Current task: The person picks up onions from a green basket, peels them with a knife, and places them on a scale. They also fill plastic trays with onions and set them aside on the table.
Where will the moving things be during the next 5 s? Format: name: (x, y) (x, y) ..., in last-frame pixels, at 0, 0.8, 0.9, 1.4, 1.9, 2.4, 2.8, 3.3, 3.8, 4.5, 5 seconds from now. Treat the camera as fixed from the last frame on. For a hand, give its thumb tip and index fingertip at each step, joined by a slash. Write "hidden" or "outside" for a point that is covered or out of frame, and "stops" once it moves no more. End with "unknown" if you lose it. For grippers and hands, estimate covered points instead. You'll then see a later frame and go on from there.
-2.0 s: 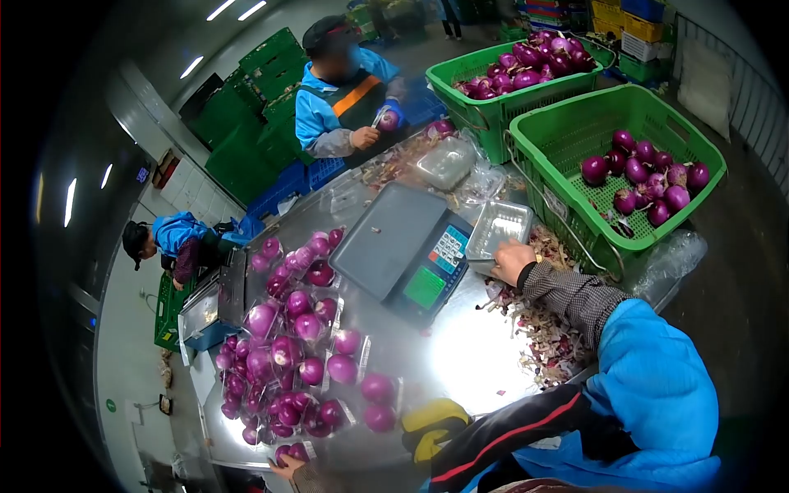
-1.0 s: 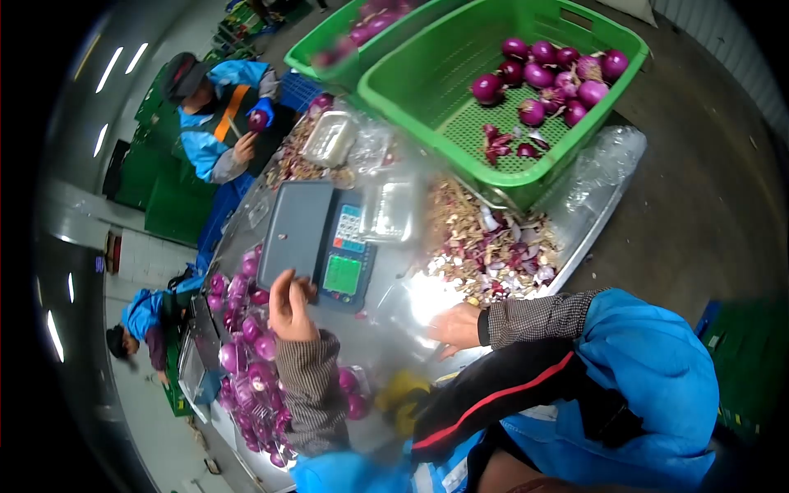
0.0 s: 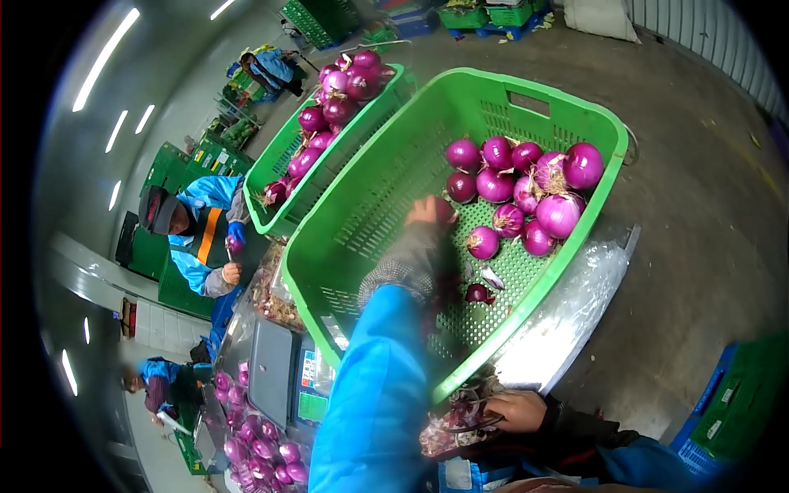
curved paring knife: (481, 423) (396, 434) (374, 454) (360, 472) (370, 460) outside (391, 447) (379, 465) (417, 421) (380, 458) (400, 451)
dark red onion: (441, 212) (324, 392) (341, 417) (366, 463) (358, 446) (359, 448) (380, 450) (366, 459) (361, 487) (362, 468) (364, 464)
left hand: (454, 223)/(435, 198) (292, 451)/(292, 387) (316, 465)/(309, 415) outside/(344, 457) (361, 478)/(327, 447) (369, 472)/(326, 449) (375, 478)/(335, 463) (351, 474)/(346, 444) outside/(351, 462) (360, 474)/(348, 458) (341, 450)/(333, 438)
right hand: (492, 422)/(487, 412) (412, 459)/(407, 452) (393, 462)/(384, 455) (376, 463)/(360, 456) (389, 463)/(374, 448) outside (382, 456)/(378, 442) (394, 465)/(376, 454) (423, 430)/(407, 417) (367, 462)/(375, 464) (399, 460)/(406, 455)

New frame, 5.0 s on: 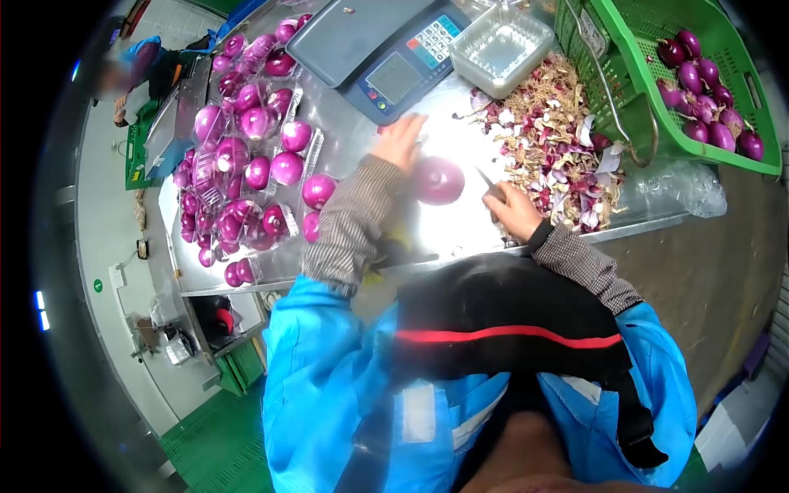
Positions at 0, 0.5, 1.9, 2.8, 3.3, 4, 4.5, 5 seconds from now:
curved paring knife: (492, 187) (481, 175) (502, 166) (426, 196) (411, 189) (480, 86) (478, 75) (523, 123)
dark red onion: (436, 180) (448, 196) (354, 20) (164, 180) hidden hidden hidden hidden
clear plastic tray: (436, 197) (444, 209) (351, 29) (161, 192) hidden hidden hidden hidden
clear plastic tray: hidden hidden hidden hidden hidden (506, 40) (514, 42) (462, 86)
left hand: (418, 145)/(419, 124) (406, 187)/(408, 182) (328, 48)/(332, 50) (165, 204)/(169, 198) (184, 162)/(187, 158) (199, 144)/(200, 140) (204, 130)/(206, 123) (256, 67)/(261, 57)
right hand: (485, 198)/(489, 197) (482, 196)/(483, 190) (501, 184)/(501, 178) (431, 209)/(435, 202) (407, 198)/(415, 192) (497, 102)/(502, 87) (502, 91)/(506, 81) (484, 128)/(486, 126)

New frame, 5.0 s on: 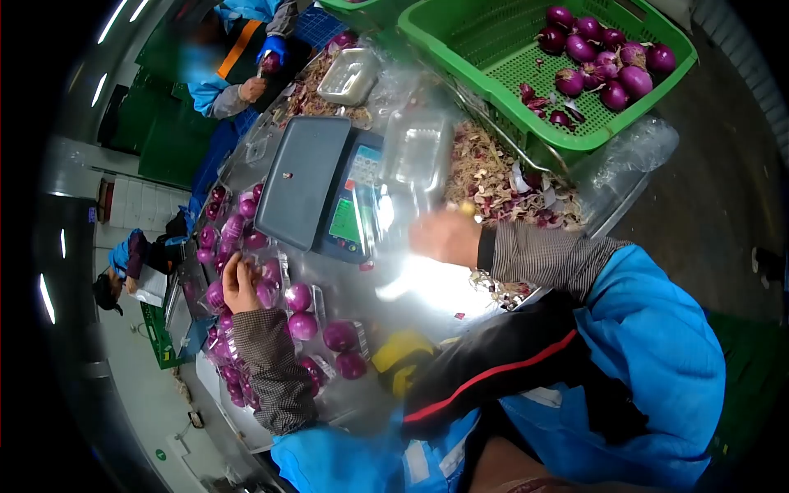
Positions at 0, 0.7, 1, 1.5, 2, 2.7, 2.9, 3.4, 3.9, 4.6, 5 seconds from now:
curved paring knife: (458, 215) (539, 252) (573, 228) (586, 209) (530, 199) (531, 225) (538, 218) (534, 205) (504, 237) (519, 244) (527, 241)
small purple onion: (570, 81) (570, 81) (574, 83) (566, 18) (511, 198) (495, 244) (490, 234) (501, 227) (498, 256) (431, 277) (452, 280)
clear plastic tray: (392, 222) (460, 276) stops
left hand: (240, 263)/(239, 253) (582, 66)/(575, 39) (579, 85)/(570, 58) (582, 18)/(567, 10) (522, 207)/(514, 169) (500, 264)/(489, 209) (506, 257)/(477, 199) (506, 252)/(474, 201) (498, 270)/(484, 222) (446, 293)/(417, 259) (443, 204)/(429, 173)
right hand: (427, 242)/(427, 240) (545, 247)/(540, 230) (579, 228)/(573, 211) (594, 210)/(591, 204) (567, 205)/(557, 177) (555, 222)/(548, 193) (547, 224)/(541, 195) (529, 222)/(507, 208) (537, 220)/(531, 212) (529, 251)/(525, 238) (547, 248)/(543, 233)

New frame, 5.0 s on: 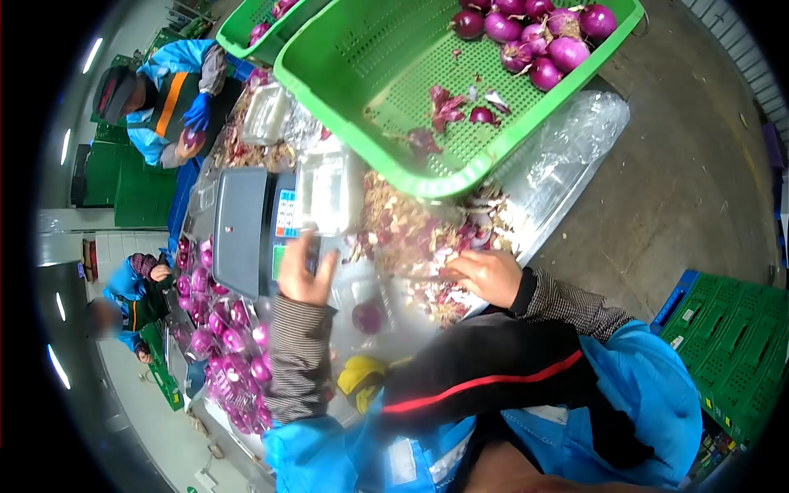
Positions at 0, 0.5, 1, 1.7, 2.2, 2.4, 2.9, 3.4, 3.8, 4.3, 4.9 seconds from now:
curved paring knife: (434, 277) (504, 233) (522, 218) (511, 236) (372, 281) (360, 308) (387, 302) (391, 286) (389, 291) (406, 272) (362, 319)
large pale purple onion: (568, 53) (568, 53) (571, 52) (475, 7) (324, 323) (331, 362) (332, 341) (337, 333) (345, 349) (375, 318) (344, 337)
round purple onion: (545, 73) (545, 73) (550, 75) (460, 78) stops
purple onion with loose skin: (517, 55) (517, 55) (498, 57) (430, 94) stops
left hand: (338, 258)/(318, 231) (511, 57)/(519, 33) (541, 82)/(538, 55) (467, 27)/(453, 10) (307, 305)/(349, 249) (316, 342)/(353, 291) (324, 324)/(344, 288) (364, 326)/(341, 282) (377, 347)/(352, 289) (370, 330)/(337, 291) (374, 360)/(359, 350)
right hand: (458, 281)/(451, 267) (511, 220)/(506, 210) (531, 209)/(525, 197) (520, 226)/(510, 204) (412, 274)/(389, 258) (389, 293)/(376, 284) (390, 311)/(377, 275) (402, 291)/(398, 284) (414, 286)/(401, 277) (394, 300)/(385, 272) (367, 319)/(352, 302)

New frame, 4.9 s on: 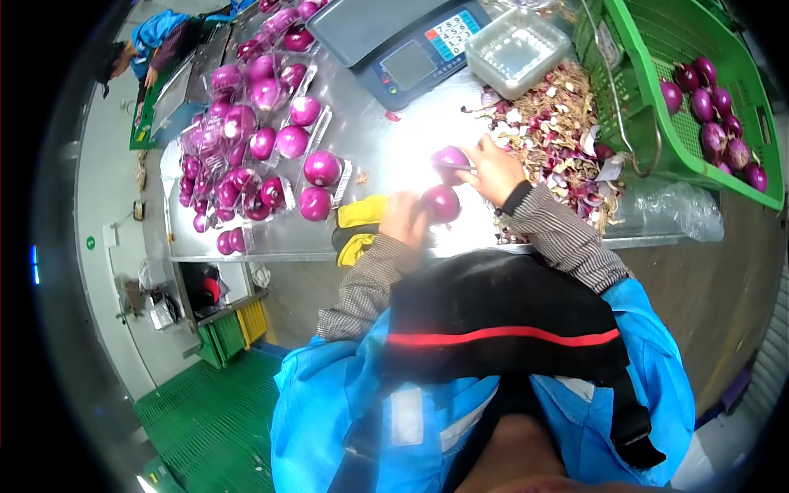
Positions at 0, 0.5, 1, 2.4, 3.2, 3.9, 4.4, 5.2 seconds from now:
curved paring knife: (459, 168) (475, 126) (425, 131) (481, 65) (453, 200) (604, 210) (621, 219) (579, 159)
small purple onion: (440, 205) (430, 200) (226, 112) hidden hidden hidden hidden hidden
large pale purple onion: (451, 165) (444, 158) (214, 89) hidden hidden hidden hidden hidden
round purple onion: (667, 96) (667, 96) (667, 96) (667, 96) (667, 96) (692, 103) (712, 109) (546, 160)
clear plastic tray: (444, 187) (439, 181) (223, 103) hidden hidden hidden hidden hidden
clear plastic tray: hidden hidden (479, 43) (516, 30) (501, 139) (646, 200) (646, 200) hidden
left hand: (424, 215)/(421, 192) (405, 195)/(406, 185) (213, 137)/(220, 131) (359, 146)/(355, 134) (410, 44)/(415, 33) (674, 108)/(694, 104) (710, 114)/(716, 96) (544, 103)/(577, 137)
right hand: (464, 171)/(464, 145) (472, 151)/(473, 147) (421, 153)/(420, 150) (510, 80)/(513, 75) (471, 196)/(477, 182) (607, 217)/(608, 210) (624, 229)/(628, 222) (610, 179)/(614, 166)

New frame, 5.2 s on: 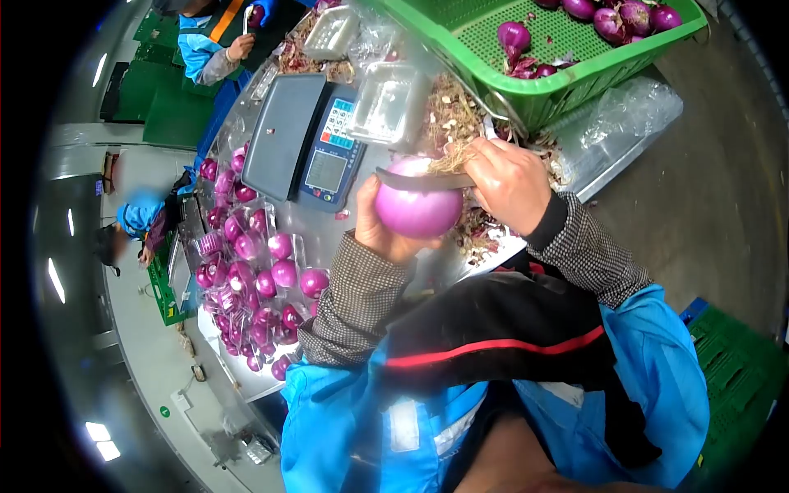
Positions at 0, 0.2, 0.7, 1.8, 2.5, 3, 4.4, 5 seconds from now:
curved paring knife: (432, 182) (447, 163) (412, 220) (467, 170) (449, 194) (468, 189) (438, 181) (442, 194)
round purple onion: (418, 198) (403, 221) (412, 210) (399, 197) (414, 200) (413, 203) (272, 166) (271, 161)
left hand: (367, 170)/(428, 161) (352, 193)/(413, 180) (386, 197)/(406, 177) (398, 213)/(366, 170) (431, 223)/(402, 171) (439, 229)/(401, 172) (256, 156)/(235, 166) (290, 160)/(255, 153)
right hand: (475, 173)/(467, 161) (479, 170)/(467, 155) (443, 191)/(442, 177) (473, 184)/(474, 160) (467, 193)/(463, 177) (476, 196)/(473, 170) (437, 204)/(440, 189) (445, 213)/(447, 202)

